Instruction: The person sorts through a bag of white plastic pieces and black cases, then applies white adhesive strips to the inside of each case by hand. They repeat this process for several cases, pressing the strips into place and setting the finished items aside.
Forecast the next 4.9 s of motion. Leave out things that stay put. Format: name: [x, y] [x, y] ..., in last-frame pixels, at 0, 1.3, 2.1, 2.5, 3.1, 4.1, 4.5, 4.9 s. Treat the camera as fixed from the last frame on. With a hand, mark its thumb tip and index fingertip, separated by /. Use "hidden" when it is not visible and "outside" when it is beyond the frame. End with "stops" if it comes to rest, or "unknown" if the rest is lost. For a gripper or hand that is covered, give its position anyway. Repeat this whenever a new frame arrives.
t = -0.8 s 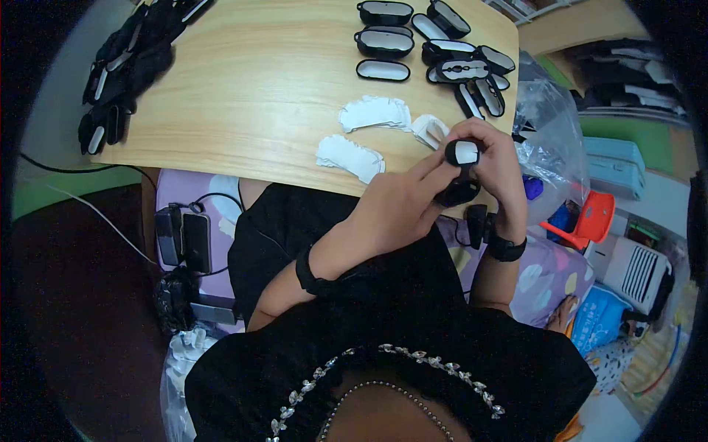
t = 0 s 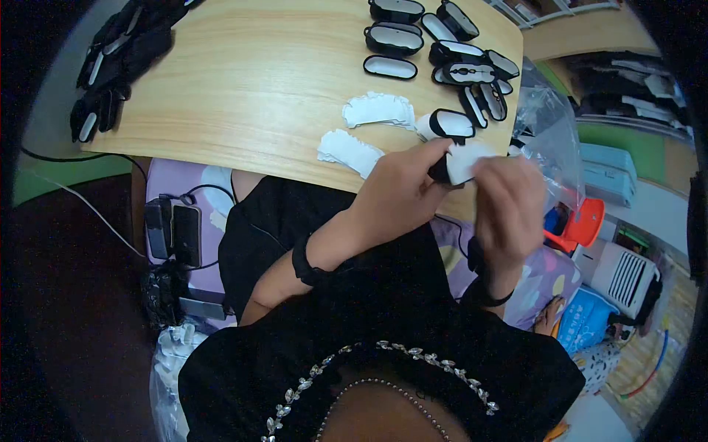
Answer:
black earbud case with open lid: [448, 152] [260, 148] [325, 165] [296, 222] [304, 207] [312, 181] [430, 119] [423, 61]
white adhesive strip: [468, 160] [273, 160] [335, 178] hidden hidden hidden hidden hidden
white adhesive strip: hidden hidden [367, 142] [326, 196] [309, 204] [316, 179] [436, 105] [423, 58]
left hand: [447, 180]/[452, 145] [285, 169]/[259, 139] [343, 195]/[325, 161] [265, 190]/[315, 180] [270, 173]/[312, 173] [286, 159]/[319, 176] [159, 74]/[149, 75] [251, 33]/[290, 16]
right hand: [479, 183]/[481, 169] [352, 171]/[362, 147] [388, 149]/[387, 139] [356, 223]/[343, 210] [334, 239]/[315, 219] [348, 185]/[321, 184] [458, 121]/[437, 107] [463, 96]/[444, 62]

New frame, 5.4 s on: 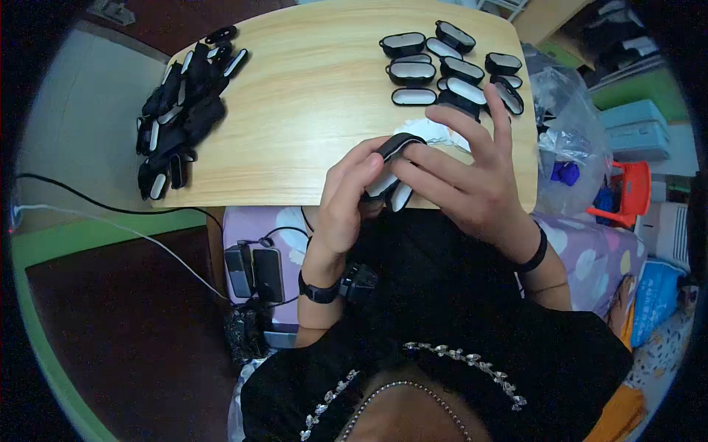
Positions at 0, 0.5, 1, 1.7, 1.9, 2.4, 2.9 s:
black earbud case with open lid: [391, 168] [400, 163] [401, 155] [444, 93] [430, 101] stops
black earbud case with open lid: [452, 39] [452, 39] [452, 39] [452, 39] [451, 39] [449, 46] [354, 178]
white adhesive strip: [384, 177] [398, 161] [406, 147] hidden hidden hidden hidden
left hand: [370, 153]/[397, 144] [380, 153]/[396, 142] [391, 153]/[389, 142] outside outside [441, 208]/[422, 170] [307, 157]/[357, 132]
right hand: [423, 178]/[410, 167] [421, 189]/[415, 170] [418, 196]/[410, 174] [465, 81]/[459, 65] [457, 35]/[463, 26] [473, 63]/[457, 49] [391, 196]/[359, 196]

